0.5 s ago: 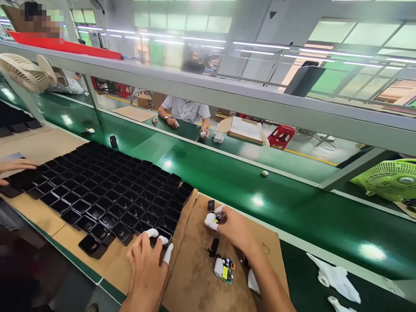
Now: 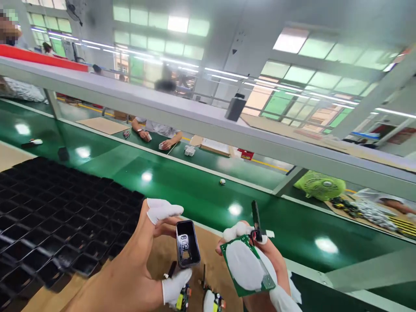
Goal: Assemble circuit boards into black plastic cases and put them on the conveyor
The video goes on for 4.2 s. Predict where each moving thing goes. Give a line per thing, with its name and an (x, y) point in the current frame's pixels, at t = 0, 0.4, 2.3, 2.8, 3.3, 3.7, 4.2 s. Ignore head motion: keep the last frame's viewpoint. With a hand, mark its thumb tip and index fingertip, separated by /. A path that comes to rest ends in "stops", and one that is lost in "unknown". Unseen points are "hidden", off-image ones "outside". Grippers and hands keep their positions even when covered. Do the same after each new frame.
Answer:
black plastic case: (188, 244) (217, 238) hidden hidden hidden (194, 243) (198, 247)
green circuit board with attached black plug cap: (197, 233) (269, 231) (216, 230) (218, 222) (211, 229) (207, 230) (210, 239)
left hand: (180, 263)/(183, 215) (212, 258)/(218, 223) unknown

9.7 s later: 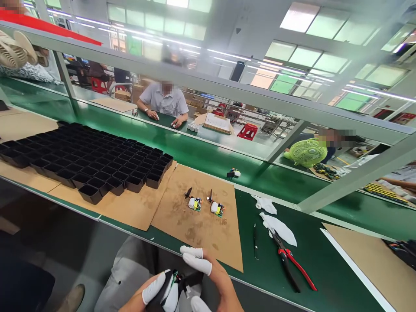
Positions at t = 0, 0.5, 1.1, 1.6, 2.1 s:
black plastic case: hidden hidden (163, 240) (175, 231) (183, 230)
green circuit board with attached black plug cap: (173, 293) (168, 271) (177, 235) hidden hidden
right hand: (194, 297)/(193, 259) (181, 257)/(182, 247) (181, 238)/(184, 228) (184, 234)/(185, 227) (190, 234)/(188, 216)

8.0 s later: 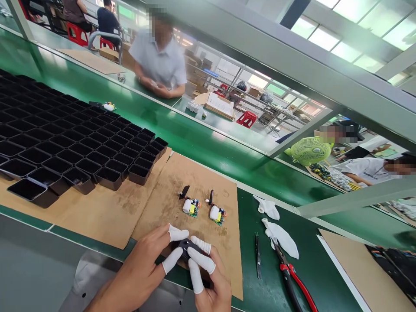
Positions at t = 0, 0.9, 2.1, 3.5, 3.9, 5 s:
black plastic case: (187, 253) (190, 250) (191, 256) (207, 255) (200, 253) (196, 260)
left hand: (175, 253)/(186, 230) (169, 245)/(177, 224) (177, 257)/(187, 233) (172, 246)/(180, 223) (172, 251)/(180, 224) (170, 250)/(179, 226)
right hand: (191, 264)/(188, 248) (197, 269)/(192, 256) (191, 268)/(187, 253) (205, 271)/(210, 259) (203, 264)/(202, 250) (200, 268)/(206, 260)

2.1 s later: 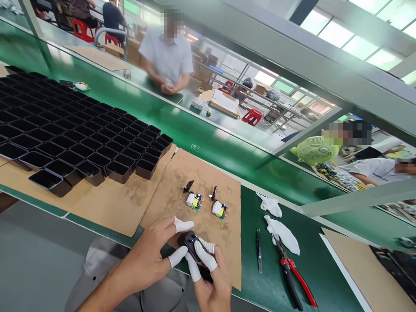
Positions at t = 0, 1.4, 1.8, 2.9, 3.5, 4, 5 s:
black plastic case: (194, 246) (210, 246) (204, 244) (200, 250) (198, 244) (192, 256) (217, 247)
left hand: (182, 247)/(191, 225) (177, 237)/(184, 216) (177, 241)/(184, 217) (175, 241)/(183, 219) (182, 247)/(196, 225) (174, 254)/(192, 242) (175, 253)/(172, 215)
right hand: (195, 258)/(191, 243) (208, 261)/(213, 249) (206, 255)/(206, 241) (203, 258)/(209, 250) (196, 253)/(195, 239) (191, 266)/(191, 249) (229, 252)/(214, 240)

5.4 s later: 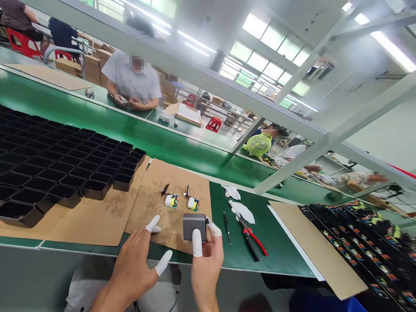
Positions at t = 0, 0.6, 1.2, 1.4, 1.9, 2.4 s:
black plastic case: (194, 227) (186, 232) (186, 231) (186, 230) (186, 225) (186, 229)
left hand: (162, 248)/(158, 231) (162, 251)/(158, 231) (160, 258)/(159, 231) (155, 259)/(156, 241) (154, 258)/(157, 235) (156, 255)/(157, 232)
right hand: (196, 231)/(200, 217) (183, 234)/(185, 224) (184, 232)/(196, 215) (189, 235)/(185, 213) (180, 231)/(179, 221) (183, 237)/(180, 223)

